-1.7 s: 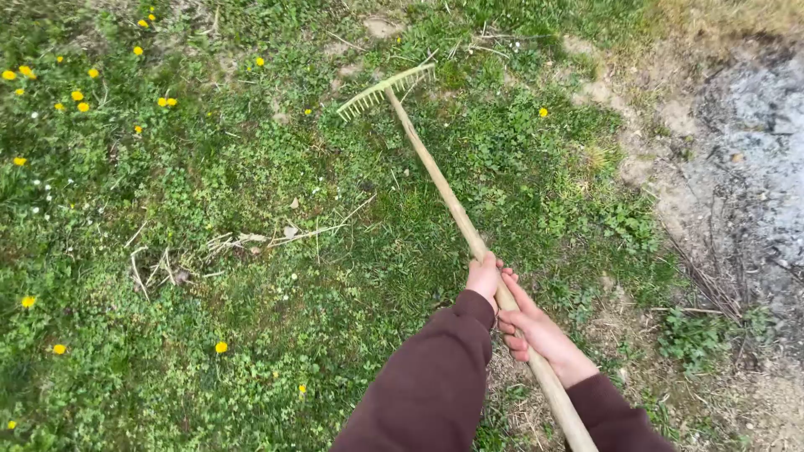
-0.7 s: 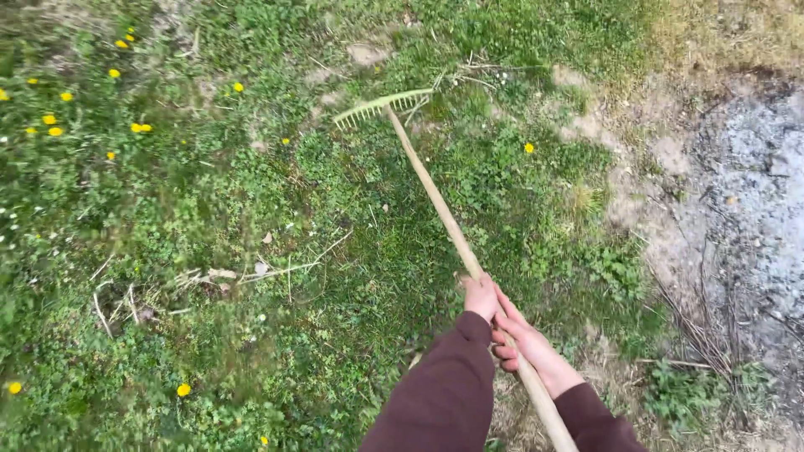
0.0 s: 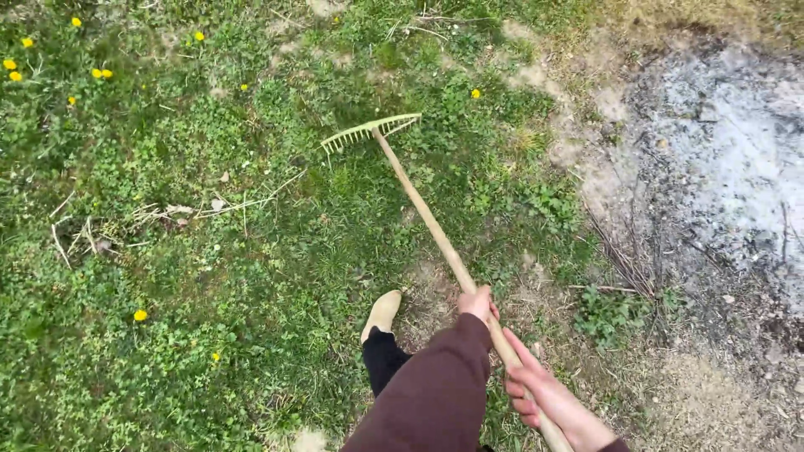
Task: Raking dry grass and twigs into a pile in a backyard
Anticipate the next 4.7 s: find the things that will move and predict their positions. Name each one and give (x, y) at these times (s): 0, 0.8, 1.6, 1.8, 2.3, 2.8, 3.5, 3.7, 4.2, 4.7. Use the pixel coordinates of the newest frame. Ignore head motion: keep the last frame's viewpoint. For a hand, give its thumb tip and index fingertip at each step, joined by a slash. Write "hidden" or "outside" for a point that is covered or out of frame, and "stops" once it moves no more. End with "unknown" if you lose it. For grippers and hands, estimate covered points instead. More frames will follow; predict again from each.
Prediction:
wooden-handled rake with green head: (442, 241) (466, 107) (473, 62) (502, 96) (589, 185) (589, 143) (494, 15) (487, 14) (533, 45) (576, 92)
left hand: (487, 289)/(487, 295) (501, 158)/(496, 159) (490, 99)/(489, 112) (516, 132)/(519, 143) (606, 230)/(611, 237) (603, 187)/(608, 198) (503, 55)/(509, 64) (498, 56)/(500, 64) (549, 97)/(545, 108) (588, 155)/(584, 166)
right hand: (508, 368)/(503, 329) (511, 188)/(513, 163) (514, 100)/(511, 88) (553, 147)/(545, 129) (670, 289)/(656, 250) (664, 247)/(651, 207) (544, 52)/(534, 38) (537, 46)/(528, 33) (585, 91)/(580, 78) (617, 171)/(621, 146)

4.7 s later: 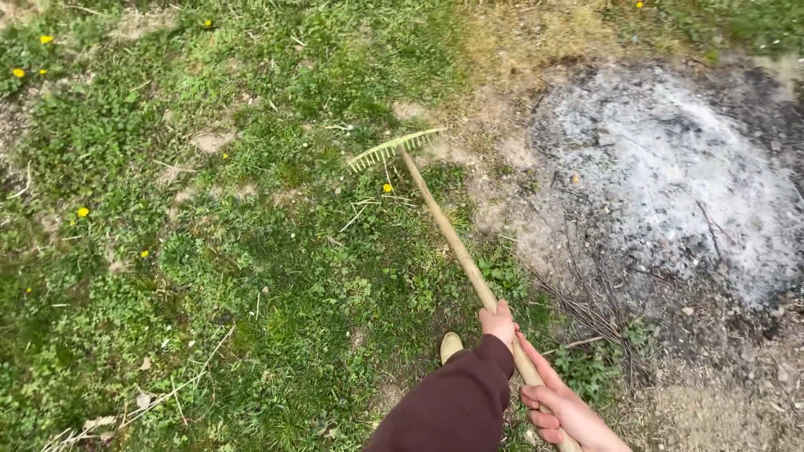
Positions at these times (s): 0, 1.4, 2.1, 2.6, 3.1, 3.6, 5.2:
wooden-handled rake with green head: (462, 256) (277, 110) (319, 47) (286, 19) (337, 70) (390, 129) (436, 181)
left hand: (500, 301)/(501, 309) (310, 136)/(315, 143) (347, 70)/(352, 76) (308, 41)/(312, 48) (359, 105)/(365, 112) (414, 174)/(419, 183) (473, 250)/(487, 256)
right hand: (522, 392)/(520, 339) (311, 134)/(313, 126) (340, 77)/(347, 69) (306, 48)/(314, 47) (357, 95)/(362, 92) (424, 185)/(426, 174) (500, 293)/(492, 264)

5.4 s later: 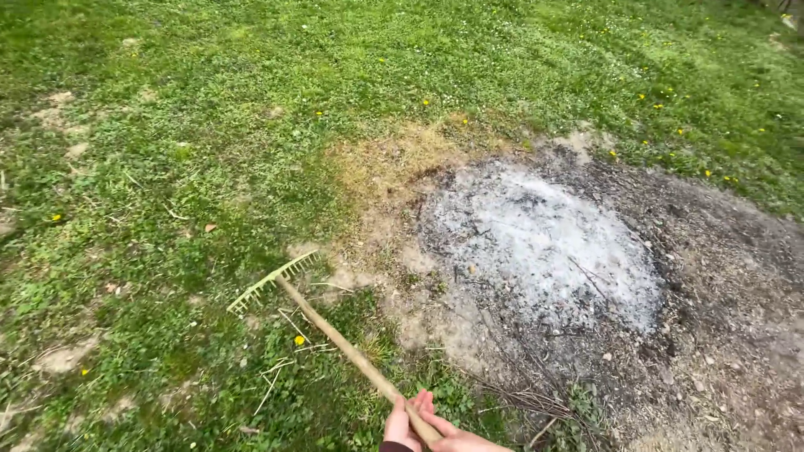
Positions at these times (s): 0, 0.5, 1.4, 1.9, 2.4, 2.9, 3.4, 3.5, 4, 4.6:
wooden-handled rake with green head: (347, 348) (356, 341) outside outside (428, 400) (398, 384) outside outside outside outside
left hand: (397, 397)/(413, 396) (396, 376)/(412, 381) outside outside (457, 410)/(462, 416) (431, 397)/(425, 400) outside outside outside outside
right hand: (433, 447)/(418, 414) (411, 400)/(401, 376) outside outside outside/(500, 433) (481, 447)/(463, 418) outside outside outside outside

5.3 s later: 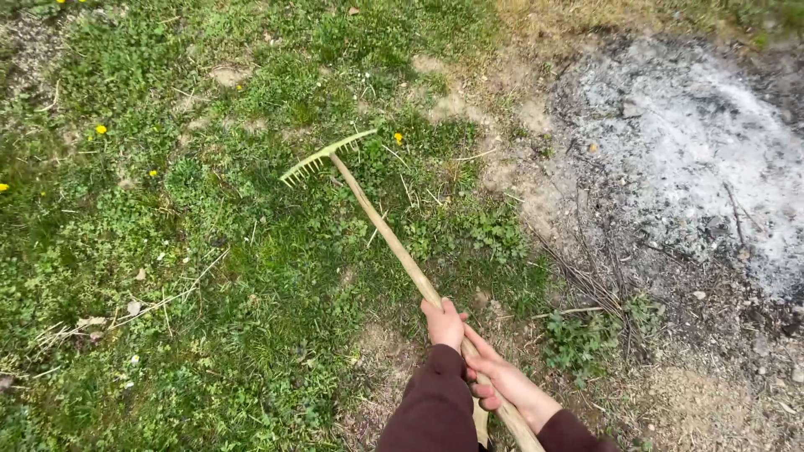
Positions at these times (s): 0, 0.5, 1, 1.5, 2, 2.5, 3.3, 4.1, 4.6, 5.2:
wooden-handled rake with green head: (407, 262) outside (538, 437) (520, 260) (522, 278) outside (692, 378) (682, 308) outside outside
bunch of dry twigs: (593, 289) (593, 289) (593, 289) (593, 289) (593, 289) (593, 289) (593, 289) (593, 289) (754, 399) (599, 315)
left hand: (443, 299)/(434, 296) outside outside (542, 303)/(538, 296) (528, 314)/(531, 324) outside (688, 401)/(686, 409) (688, 339)/(666, 339) outside outside
right hand: (468, 359)/(463, 324) outside outside (554, 356)/(551, 325) (564, 389)/(564, 350) outside outside (731, 409)/(727, 375) outside outside

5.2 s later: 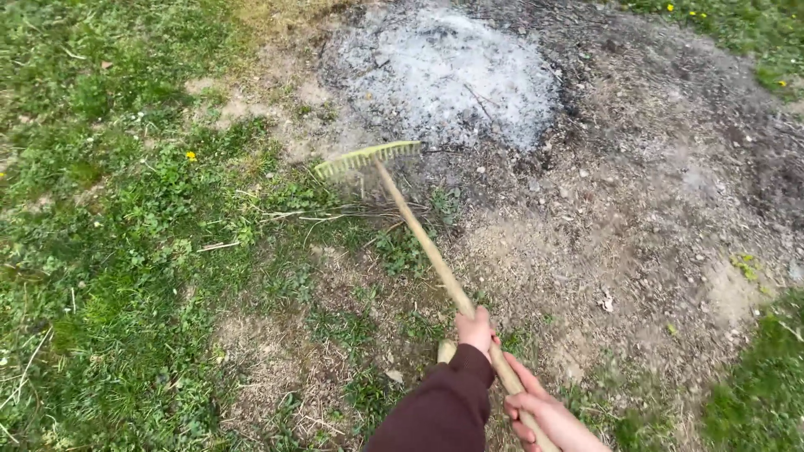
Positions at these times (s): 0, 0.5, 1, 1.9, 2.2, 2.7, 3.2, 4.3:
wooden-handled rake with green head: (440, 265) (485, 191) (481, 212) (442, 431) (437, 434) (411, 329) (357, 258) outside
bunch of dry twigs: (377, 213) (377, 213) (377, 213) (411, 333) (348, 258) stops
left hand: (482, 308)/(474, 309) (511, 218)/(512, 226) (511, 249)/(510, 252) outside (489, 451)/outside (449, 340)/(452, 343) (388, 265)/(391, 271) outside
right hand: (506, 401)/(504, 353) (529, 272)/(528, 246) (530, 294)/(528, 272) outside outside (500, 427)/(485, 375) (412, 315)/(405, 286) outside

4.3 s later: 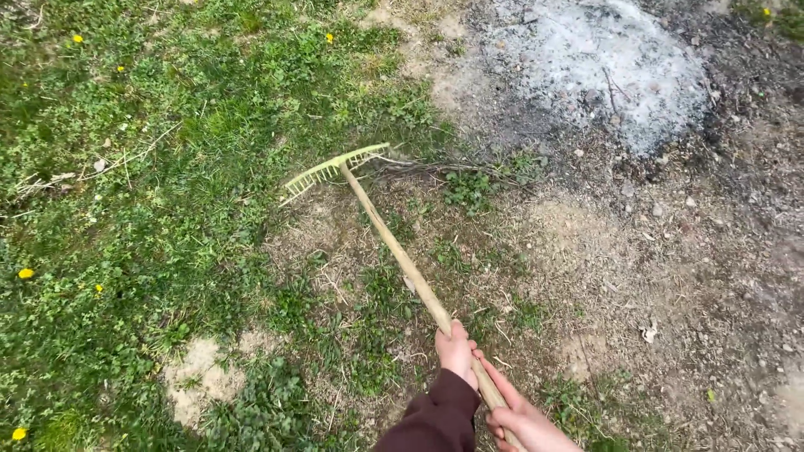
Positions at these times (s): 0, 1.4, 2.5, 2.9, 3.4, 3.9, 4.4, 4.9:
wooden-handled rake with green head: (410, 270) (343, 167) (409, 325) (433, 208) (459, 182) (477, 270) (477, 401) (501, 394)
bunch of dry twigs: (421, 168) (421, 168) (420, 185) (424, 169) (424, 169) (439, 174) (444, 242) (447, 256)
left hand: (455, 322)/(459, 327) (367, 187)/(371, 198) (436, 360)/(438, 367) (451, 236)/(452, 243) (474, 197)/(464, 206) (489, 301)/(483, 309) (487, 445)/(484, 443) outside
right hand: (487, 422)/(480, 360) (363, 206)/(369, 194) outside/(446, 425) (451, 293)/(461, 260) (467, 218)/(477, 207) (484, 349)/(494, 325) outside outside

